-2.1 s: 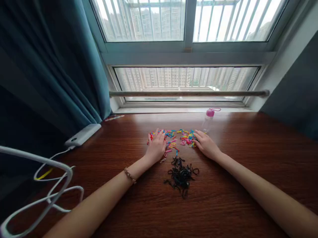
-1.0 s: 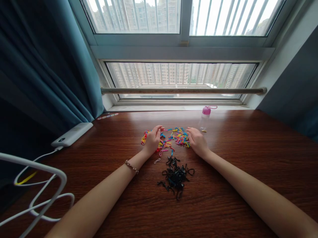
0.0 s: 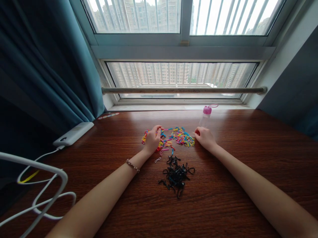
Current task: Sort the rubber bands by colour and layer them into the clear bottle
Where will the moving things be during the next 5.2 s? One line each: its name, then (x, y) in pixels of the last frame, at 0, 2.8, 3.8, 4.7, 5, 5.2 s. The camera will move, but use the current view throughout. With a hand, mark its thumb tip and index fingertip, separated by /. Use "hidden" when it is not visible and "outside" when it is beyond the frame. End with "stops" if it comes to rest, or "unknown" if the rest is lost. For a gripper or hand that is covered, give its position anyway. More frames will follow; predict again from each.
left hand: (160, 129)/(163, 128) (167, 138)/(168, 131) (161, 128)/(162, 129) (156, 124)/(158, 126) unknown
right hand: (195, 133)/(195, 135) (172, 146)/(167, 146) (162, 158)/(157, 157) (175, 139)/(169, 137) (177, 138)/(172, 137) (182, 133)/(177, 134)

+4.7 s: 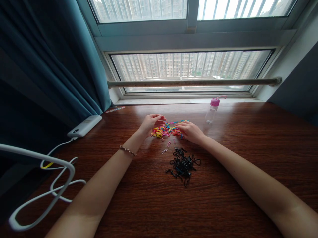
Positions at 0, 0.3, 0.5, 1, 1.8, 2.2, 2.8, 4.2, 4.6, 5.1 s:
pile of colourful rubber bands: (170, 130) (174, 130) (174, 130) (173, 129) (173, 129) (174, 128) (174, 129) stops
right hand: (181, 131)/(175, 130) (183, 131)/(177, 130) (188, 126)/(182, 126) (182, 133)/(177, 134) (178, 133)/(173, 129) (182, 126)/(184, 131) (191, 115)/(187, 122) (195, 113)/(189, 119) (194, 111)/(185, 116) (188, 118)/(185, 124)

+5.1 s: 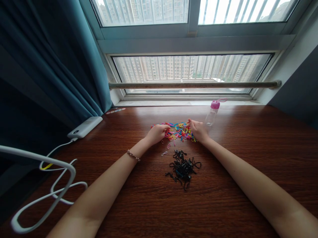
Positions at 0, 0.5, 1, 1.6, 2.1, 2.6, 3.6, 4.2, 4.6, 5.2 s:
pile of colourful rubber bands: (177, 132) (175, 132) (172, 132) (172, 132) (173, 132) (174, 133) (175, 131) (172, 132) stops
left hand: (165, 131)/(172, 130) (172, 133)/(176, 129) (160, 126)/(166, 125) (166, 131)/(167, 130) (169, 129)/(169, 128) (172, 138)/(170, 137) (160, 128)/(163, 124) (163, 125)/(165, 125) (163, 125)/(166, 121) (161, 133)/(161, 133)
right hand: (189, 120)/(186, 127) (189, 120)/(187, 126) (178, 133)/(174, 131) (180, 130)/(179, 131) (181, 126)/(178, 126) (181, 138)/(180, 138) (172, 143)/(166, 139) (184, 127)/(183, 130) (182, 129)/(178, 129) (180, 132)/(177, 128)

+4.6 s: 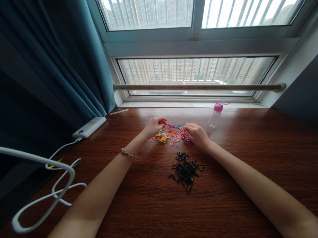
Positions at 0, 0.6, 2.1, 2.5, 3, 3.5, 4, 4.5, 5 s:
single black rubber band: hidden hidden hidden (176, 131) (175, 134) (183, 150) hidden hidden hidden
left hand: (166, 126)/(169, 123) (164, 134)/(164, 135) (172, 129)/(170, 127) (177, 129)/(174, 128) (174, 128)/(174, 126) (155, 130)/(156, 128) (158, 126)/(161, 123) (163, 130)/(164, 126) (164, 127)/(164, 128)
right hand: (184, 131)/(181, 130) (182, 134)/(180, 129) (180, 133)/(178, 132) (177, 135)/(181, 132) (180, 138)/(177, 137) (184, 152)/(184, 153) (181, 150)/(180, 150) (180, 148)/(179, 149) (180, 147)/(178, 148)

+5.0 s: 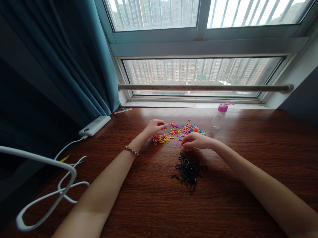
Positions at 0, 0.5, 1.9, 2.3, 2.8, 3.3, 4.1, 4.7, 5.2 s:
left hand: (167, 126)/(167, 128) (164, 122)/(163, 126) (165, 135)/(163, 134) (160, 125)/(163, 127) (164, 130)/(164, 130) (163, 126)/(161, 125) (179, 133)/(179, 129) (160, 123)/(161, 121) (167, 130)/(168, 127)
right hand: (184, 147)/(182, 148) (183, 147)/(182, 148) (182, 148)/(182, 149) (183, 147)/(182, 149) (183, 147)/(182, 149) (183, 147)/(182, 149) (185, 138)/(188, 138) (187, 141)/(186, 140) (186, 139)/(186, 139)

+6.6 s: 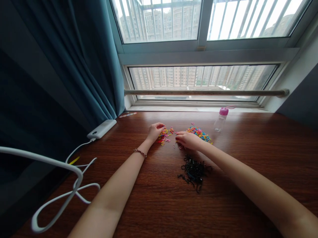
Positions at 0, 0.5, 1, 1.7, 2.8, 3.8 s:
pile of colourful rubber bands: (183, 136) (185, 136) (184, 136) (190, 136) (190, 135) (188, 134)
single red rubber band: hidden hidden hidden hidden (185, 143) (164, 143)
left hand: (166, 127)/(165, 127) (174, 131)/(175, 129) (172, 129)/(170, 122) (183, 139)/(181, 125) (185, 138)/(186, 144) (163, 146)/(164, 142)
right hand: (178, 141)/(176, 141) (193, 134)/(194, 128) (186, 118)/(182, 122) (194, 124)/(189, 127) (199, 130)/(198, 136) (190, 136)/(187, 141)

